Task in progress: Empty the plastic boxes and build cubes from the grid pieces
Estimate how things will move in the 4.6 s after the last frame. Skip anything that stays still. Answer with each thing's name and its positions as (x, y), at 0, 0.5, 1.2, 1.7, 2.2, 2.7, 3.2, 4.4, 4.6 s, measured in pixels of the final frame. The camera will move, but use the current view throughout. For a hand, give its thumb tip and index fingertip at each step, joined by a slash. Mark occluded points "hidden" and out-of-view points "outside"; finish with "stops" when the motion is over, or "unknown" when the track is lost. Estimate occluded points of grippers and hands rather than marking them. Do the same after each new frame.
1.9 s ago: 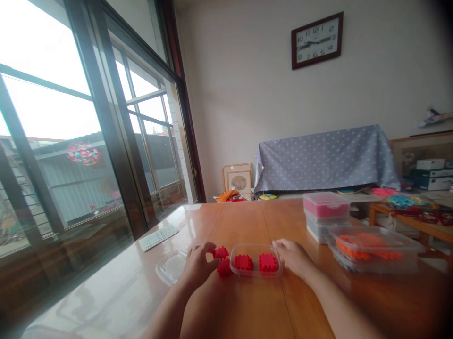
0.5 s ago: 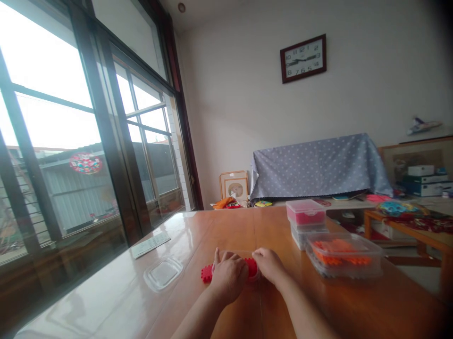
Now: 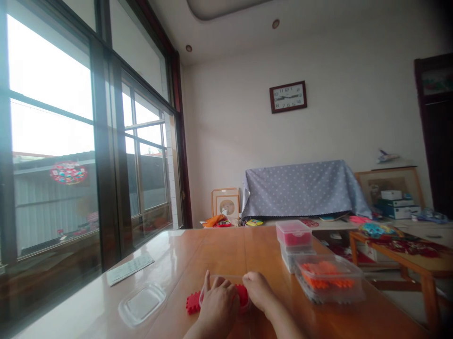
red grid piece: (194, 301) (194, 301) (194, 301) (194, 299) (207, 285) (215, 297) stops
red grid piece: (193, 308) (193, 308) (193, 308) (193, 308) (193, 308) (199, 303) (204, 299) (223, 282) (237, 289)
left hand: (237, 296)/(239, 306) (237, 301)/(239, 308) (190, 297)/(199, 280) (189, 314)/(197, 289) (198, 295)/(206, 278) (207, 301)/(215, 291) (206, 296)/(213, 301) (218, 290)/(220, 282) (233, 296)/(235, 287)
right hand: (245, 281)/(247, 290) (242, 279)/(244, 290) (248, 266)/(246, 285) stops

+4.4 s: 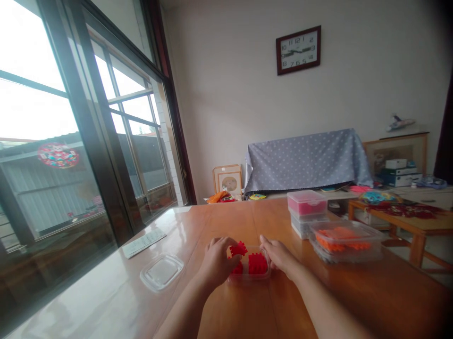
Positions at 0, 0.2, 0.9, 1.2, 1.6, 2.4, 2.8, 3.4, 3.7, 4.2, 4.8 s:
clear plastic lid: (162, 272) (162, 272) (162, 272) (162, 272) (162, 272) (162, 272) (162, 272) (181, 265) (185, 261) (188, 236) (225, 232)
red grid piece: (238, 250) (252, 255) (258, 260) stops
left hand: (237, 257)/(238, 250) (252, 262)/(253, 254) (256, 260)/(260, 265) (222, 254)/(224, 253) (213, 255)/(215, 255) (194, 261)/(194, 257) (176, 275)/(174, 275) (188, 279)/(186, 250) (176, 287)/(179, 251) (182, 247)/(183, 243) (207, 232)/(211, 228)
right hand: (260, 236)/(262, 252) (260, 235)/(261, 251) (261, 235)/(262, 249) (259, 236)/(262, 250) (258, 237)/(263, 252) (257, 242)/(258, 254) (259, 237)/(260, 252) (262, 235)/(261, 246) (262, 233)/(260, 244) (263, 232)/(263, 244) (263, 231)/(265, 243)

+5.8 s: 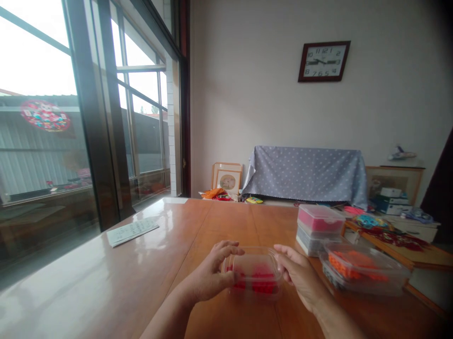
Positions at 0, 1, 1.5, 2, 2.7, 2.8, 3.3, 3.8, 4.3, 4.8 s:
clear rectangular plastic container: (253, 282) (253, 282) (253, 282) (253, 282) (253, 282) (253, 282) (253, 282) (251, 280) (259, 280) (277, 269)
clear plastic lid: (253, 265) (252, 271) (251, 272) (249, 270) (249, 270) (249, 270) (250, 268) (252, 270) (260, 270) (276, 262)
red grid piece: (237, 277) (237, 277) (237, 277) (237, 277) (237, 277) (237, 277) (237, 277) (237, 277) (249, 278) (266, 271)
red grid piece: (264, 275) (264, 275) (264, 275) (264, 275) (264, 275) (264, 275) (264, 275) (264, 275) (272, 275) (290, 267)
left hand: (237, 276)/(243, 256) (233, 257)/(226, 263) (231, 259)/(225, 267) (233, 255)/(224, 264) stops
right hand: (277, 253)/(274, 248) (270, 263)/(267, 262) (271, 265)/(268, 271) (272, 262)/(269, 268) (271, 263)/(269, 267) (271, 263)/(268, 268) (272, 258)/(273, 266) (254, 303)/(250, 284) (273, 302)/(262, 296) (290, 294)/(280, 288)

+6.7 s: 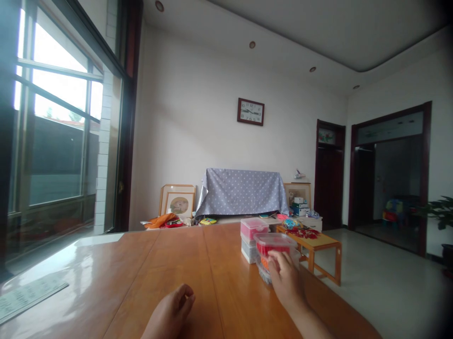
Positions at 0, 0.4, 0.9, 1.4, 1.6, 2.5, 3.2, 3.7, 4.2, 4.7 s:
left hand: (194, 296)/(192, 303) (193, 295)/(193, 292) (199, 298)/(201, 293) (215, 298)/(216, 293) (224, 300)/(226, 296) (246, 296)/(247, 292) (239, 250)/(230, 241) (249, 242)/(232, 224) (256, 240)/(238, 218) (257, 236)/(237, 218)
right hand: (273, 260)/(268, 256) (256, 295)/(262, 308) (253, 299)/(258, 307) (254, 298)/(258, 306) (254, 298)/(259, 306) (257, 291)/(262, 304) (245, 285)/(244, 292) (238, 290)/(235, 294) unknown

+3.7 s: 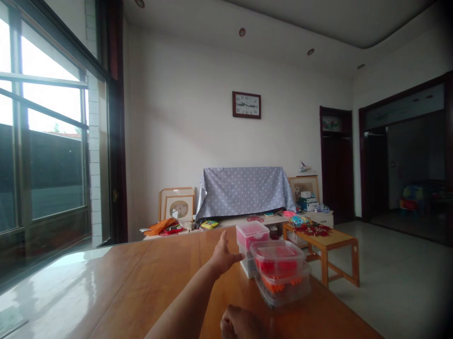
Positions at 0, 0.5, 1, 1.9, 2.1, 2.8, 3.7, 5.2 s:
small clear box with hinged lid: (253, 235) (252, 235) (250, 235) (177, 301) (167, 326) (163, 334) (173, 317) (168, 322)
bunch of small red pieces: (252, 238) (252, 238) (250, 238) (178, 306) (168, 331) (164, 336) (173, 318) (171, 322)
left hand: (244, 256)/(224, 232) (253, 253)/(231, 225) (253, 248)/(231, 224) (162, 338)/(163, 283) outside/(153, 303) outside/(158, 320) (151, 334)/(146, 332) (137, 320)/(136, 332)

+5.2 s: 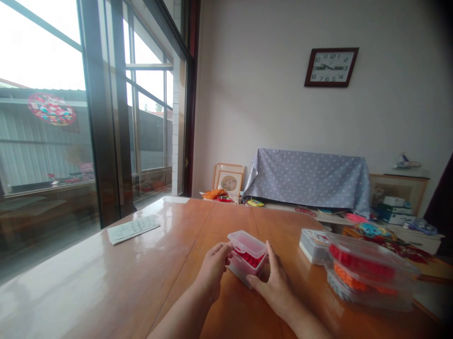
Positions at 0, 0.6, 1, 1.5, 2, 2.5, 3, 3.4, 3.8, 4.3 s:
small clear box with hinged lid: (247, 259) (247, 260) (245, 254) (251, 256) (251, 252) (252, 251) (254, 252) (257, 254) (260, 249) (262, 247)
bunch of small red pieces: (248, 260) (248, 256) (244, 256) (250, 263) (247, 263) (245, 265) (245, 269) (246, 272) (242, 279) (237, 296)
left hand: (234, 247)/(232, 255) (240, 247)/(244, 242) (244, 248)/(243, 233) (248, 248)/(247, 239) unknown
right hand: (253, 274)/(270, 242) (260, 255)/(257, 254) (259, 259)/(262, 245) (259, 263)/(270, 240) (259, 272)/(262, 242) (263, 272)/(260, 242) (262, 266)/(273, 240) (269, 263)/(273, 243) (271, 260)/(273, 238) (273, 258)/(276, 237)

